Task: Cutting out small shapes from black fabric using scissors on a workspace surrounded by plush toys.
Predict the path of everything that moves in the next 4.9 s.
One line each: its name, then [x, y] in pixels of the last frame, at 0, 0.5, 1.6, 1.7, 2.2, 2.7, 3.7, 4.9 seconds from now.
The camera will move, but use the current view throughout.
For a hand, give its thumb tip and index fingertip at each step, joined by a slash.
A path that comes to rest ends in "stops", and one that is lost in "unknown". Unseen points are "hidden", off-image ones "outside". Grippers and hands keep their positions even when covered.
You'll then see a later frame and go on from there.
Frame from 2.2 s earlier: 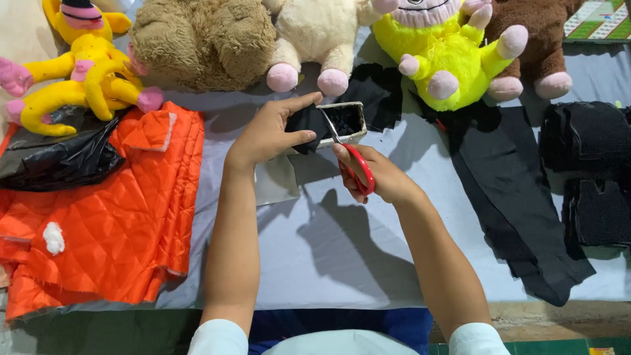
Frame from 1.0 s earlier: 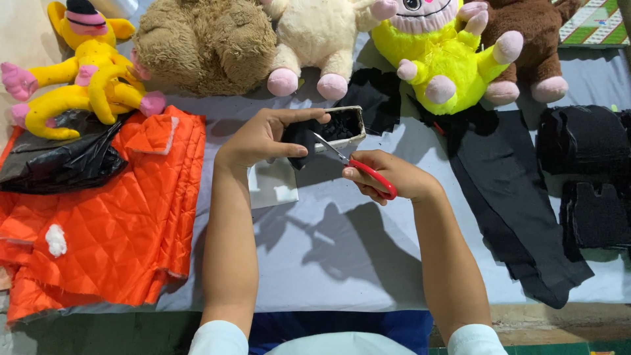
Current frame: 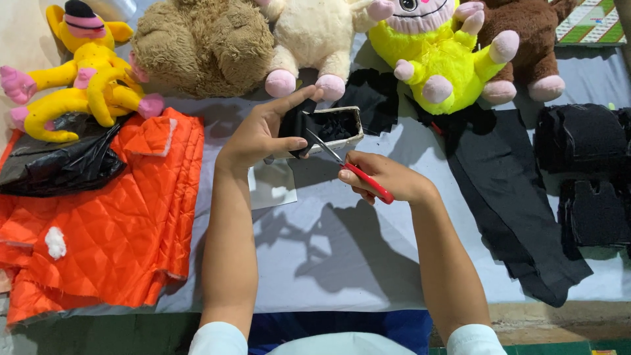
small black fabric piece: [298, 127] [304, 142] [300, 131] [303, 134] [299, 133] [297, 127] [301, 129] [303, 135]
left hand: [308, 144]/[314, 87] [311, 162]/[325, 109] [307, 156]/[317, 93] [310, 159]/[323, 97] [309, 157]/[319, 95] [311, 149]/[313, 88] [305, 148]/[307, 82] [306, 136]/[306, 74]
right hand: [339, 174]/[344, 182] [340, 175]/[344, 185] [342, 178]/[341, 191] [340, 179]/[339, 190] [335, 175]/[347, 187] [341, 178]/[348, 193] [346, 175]/[356, 190] [344, 167]/[359, 184]

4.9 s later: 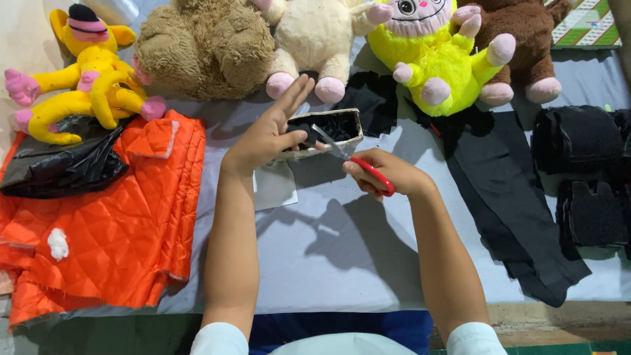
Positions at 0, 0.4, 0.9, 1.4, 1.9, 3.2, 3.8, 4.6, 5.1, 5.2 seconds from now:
red-handled scissors: [351, 159] [350, 119] [376, 92] [375, 89] [381, 86] [359, 100] [362, 102] [358, 101] [364, 101] [366, 99]
small black fabric piece: [305, 135] [319, 129] [336, 125] [329, 121] [335, 127] [330, 139] [327, 142] [323, 142] [326, 129] [330, 129]
left hand: [307, 136]/[307, 75] [320, 135]/[324, 68] [337, 119]/[346, 108] [321, 100]/[321, 89] [341, 127]/[343, 113] [329, 129]/[330, 134] [327, 131]/[331, 131] [329, 129]/[333, 126] [312, 124]/[324, 122] [317, 119]/[326, 119]
right hand: [345, 166]/[360, 184] [337, 126]/[335, 145] [338, 125]/[354, 111] [342, 125]/[355, 109] [347, 126]/[357, 107] [335, 140]/[341, 123] [340, 142]/[345, 122] [334, 137]/[339, 118] [342, 135]/[345, 121] [341, 129]/[344, 119]

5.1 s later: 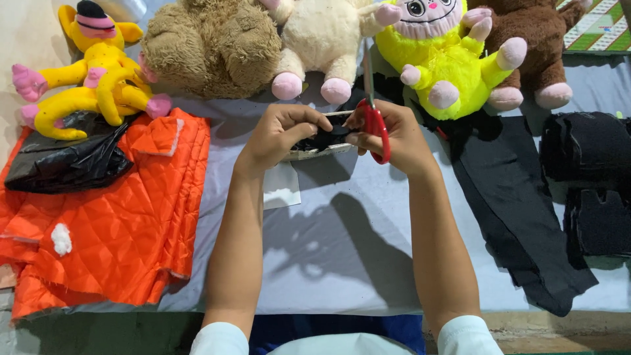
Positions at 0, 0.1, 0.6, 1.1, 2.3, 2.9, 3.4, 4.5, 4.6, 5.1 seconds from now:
red-handled scissors: [371, 106] [373, 103] [364, 105] [367, 112] [353, 116] [359, 110] [363, 107] [357, 111] [358, 116] [326, 154]
small black fabric piece: [331, 133] [335, 133] [331, 137] [331, 144] [331, 136] [335, 132] [337, 131] [329, 126] [312, 121] [303, 116]
left hand: [317, 127]/[329, 125] [323, 123]/[331, 123] [329, 133]/[333, 119] [325, 134]/[332, 130] [329, 136]/[330, 121] [331, 130]/[333, 114] [326, 130]/[334, 123] [320, 125]/[326, 116] [308, 117]/[314, 108] [300, 111]/[303, 109]
right hand: [347, 139]/[351, 125] [347, 134]/[350, 123] [339, 140]/[343, 124] [346, 143]/[348, 131] [333, 147]/[334, 132] [338, 136]/[342, 125] [341, 135]/[345, 122] [337, 124]/[341, 132] [355, 115]/[346, 142] [332, 129]/[318, 189]

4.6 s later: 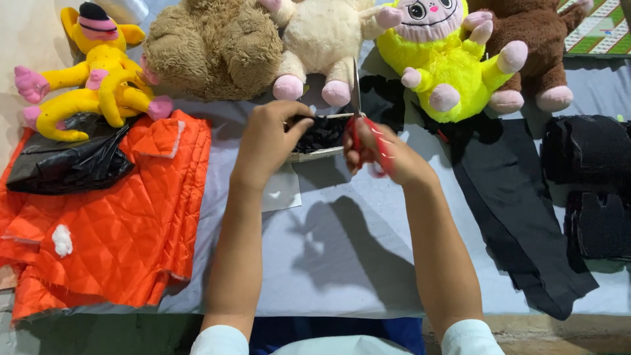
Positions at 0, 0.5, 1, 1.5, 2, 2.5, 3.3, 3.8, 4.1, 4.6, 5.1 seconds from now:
red-handled scissors: [360, 119] [327, 157] [335, 161] [334, 165] [333, 164] [334, 161] [338, 159] [335, 164] [342, 156] stops
small black fabric piece: [314, 124] [305, 120] [309, 137] [307, 141] [311, 134] [310, 137] [317, 126] [310, 135] [309, 127] [318, 126] [312, 128]
left hand: [309, 120]/[315, 111] [301, 114]/[305, 112] [306, 131]/[313, 127] [307, 134]/[314, 131] [306, 129]/[317, 126] [308, 133]/[317, 129] [315, 123]/[319, 119] [307, 135]/[314, 129] [305, 125]/[310, 121] [317, 126]/[320, 119] [306, 127]/[312, 123]
right hand: [357, 119]/[348, 145] [334, 133]/[319, 193] [334, 145]/[338, 190] [331, 154]/[343, 190] [343, 147]/[335, 195] [332, 150]/[344, 187] [343, 140]/[329, 192] [331, 154]/[342, 191] [344, 137]/[335, 184] [337, 131]/[330, 188] [337, 145]/[343, 184]

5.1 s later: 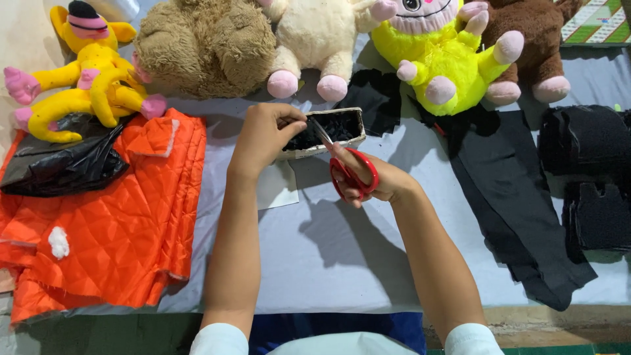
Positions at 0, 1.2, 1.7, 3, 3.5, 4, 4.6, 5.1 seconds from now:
small black fabric piece: [307, 123] [300, 116] [317, 116] [312, 123] [300, 111] [309, 122] [304, 128] [306, 113]
left hand: [300, 122]/[307, 117] [299, 113]/[301, 106] [314, 109]/[319, 111] [307, 121]/[308, 122] [293, 110]/[299, 111] [308, 123]/[310, 120] [301, 124]/[305, 124] [297, 111]/[303, 110]
right hand: [332, 139]/[339, 179] [332, 124]/[328, 183] [344, 132]/[335, 180] [330, 141]/[329, 183] [334, 140]/[320, 193] [332, 138]/[331, 179] [321, 153]/[330, 186] [335, 138]/[312, 182]

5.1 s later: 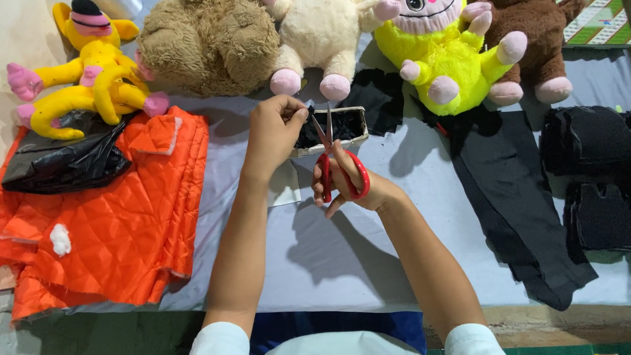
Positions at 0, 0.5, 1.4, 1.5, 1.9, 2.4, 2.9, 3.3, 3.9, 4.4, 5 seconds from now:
red-handled scissors: [330, 153] [324, 156] [323, 156] [334, 150] [375, 125] [387, 116] [380, 114] [382, 119] [364, 157] [366, 168] [371, 182]
small rectangular cardboard box: [324, 131] [324, 131] [324, 131] [324, 131] [324, 131] [321, 131] [322, 131] [290, 123] [231, 137] stops
left hand: [301, 110]/[306, 109] [309, 117]/[312, 118] [301, 124]/[304, 127] [298, 121]/[303, 121] [295, 121]/[311, 115] [335, 148]/[338, 136] [329, 153]/[335, 101] [297, 150]/[279, 95] [238, 143]/[207, 125] [299, 131]/[282, 99] [411, 221]/[410, 214]
right hand: [339, 137]/[315, 181] [326, 141]/[305, 190] [319, 147]/[324, 185] [329, 141]/[330, 180] [357, 129]/[368, 147] [373, 122]/[384, 136] [381, 131]/[393, 122] [382, 138]/[397, 123] [372, 176]/[379, 159] [379, 187]/[379, 167] [385, 161]/[389, 159]

